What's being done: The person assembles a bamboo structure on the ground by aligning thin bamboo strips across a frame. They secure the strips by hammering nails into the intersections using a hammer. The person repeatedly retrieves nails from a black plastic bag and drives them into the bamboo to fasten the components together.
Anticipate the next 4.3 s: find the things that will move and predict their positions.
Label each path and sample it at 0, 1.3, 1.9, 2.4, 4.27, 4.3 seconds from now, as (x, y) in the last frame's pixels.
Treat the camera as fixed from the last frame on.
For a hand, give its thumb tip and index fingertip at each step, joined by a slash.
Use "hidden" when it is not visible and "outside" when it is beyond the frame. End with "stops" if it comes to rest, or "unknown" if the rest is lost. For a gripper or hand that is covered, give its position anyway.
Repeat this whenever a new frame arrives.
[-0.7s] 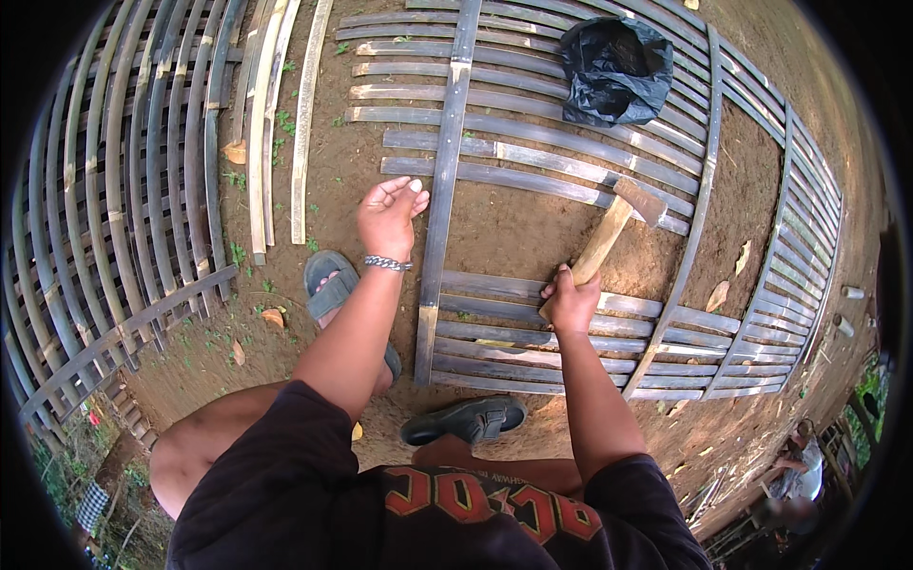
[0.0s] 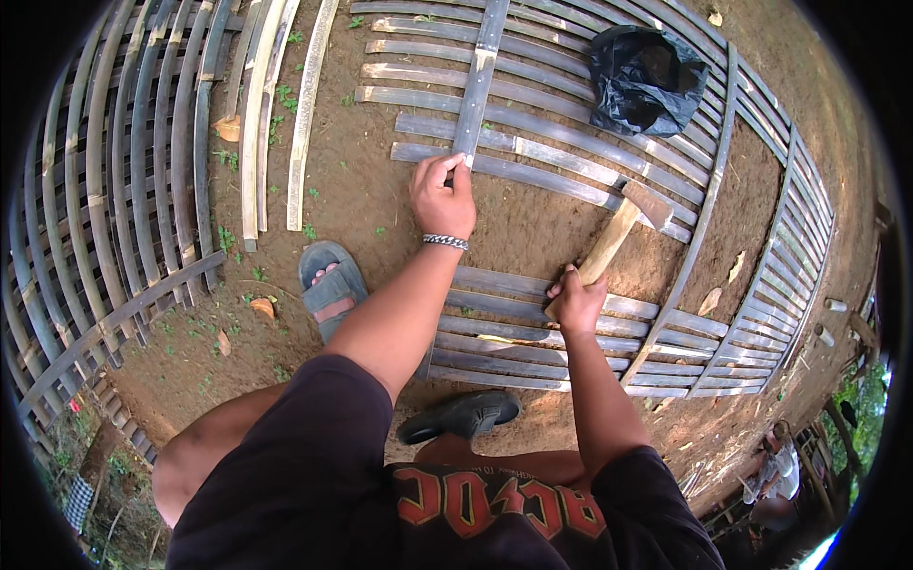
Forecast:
wooden-handled hatchet: (618, 231) (516, 194) (517, 193) (529, 200) (516, 202) (512, 206)
left hand: (462, 165)/(460, 159) (464, 166)/(462, 164) (466, 165)/(462, 163) (428, 171)/(401, 154) (438, 176)/(404, 148) (438, 175)/(404, 148)
right hand: (570, 265)/(578, 266) (534, 253)/(537, 224) (538, 252)/(539, 222) (537, 263)/(543, 233) (532, 250)/(535, 230) (532, 249)/(535, 229)

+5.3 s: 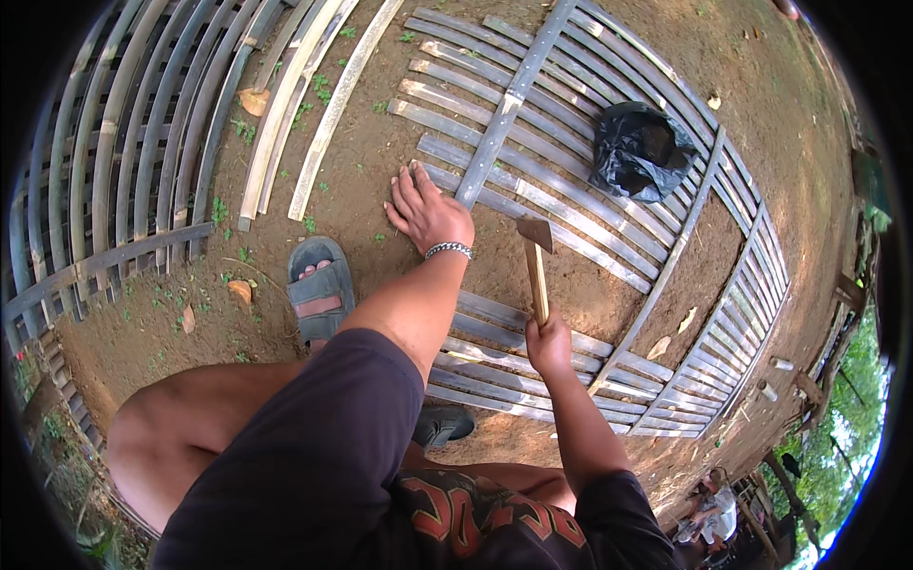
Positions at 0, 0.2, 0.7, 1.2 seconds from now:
wooden-handled hatchet: (536, 268) (551, 317) (531, 342) (530, 376)
left hand: (437, 194)/(414, 164) (434, 188)/(411, 162) (426, 226)/(411, 193) (267, 247)/(278, 207)
right hand: (532, 319)/(538, 307) (559, 363)/(565, 351) (524, 396)/(541, 385) (463, 389)/(498, 396)

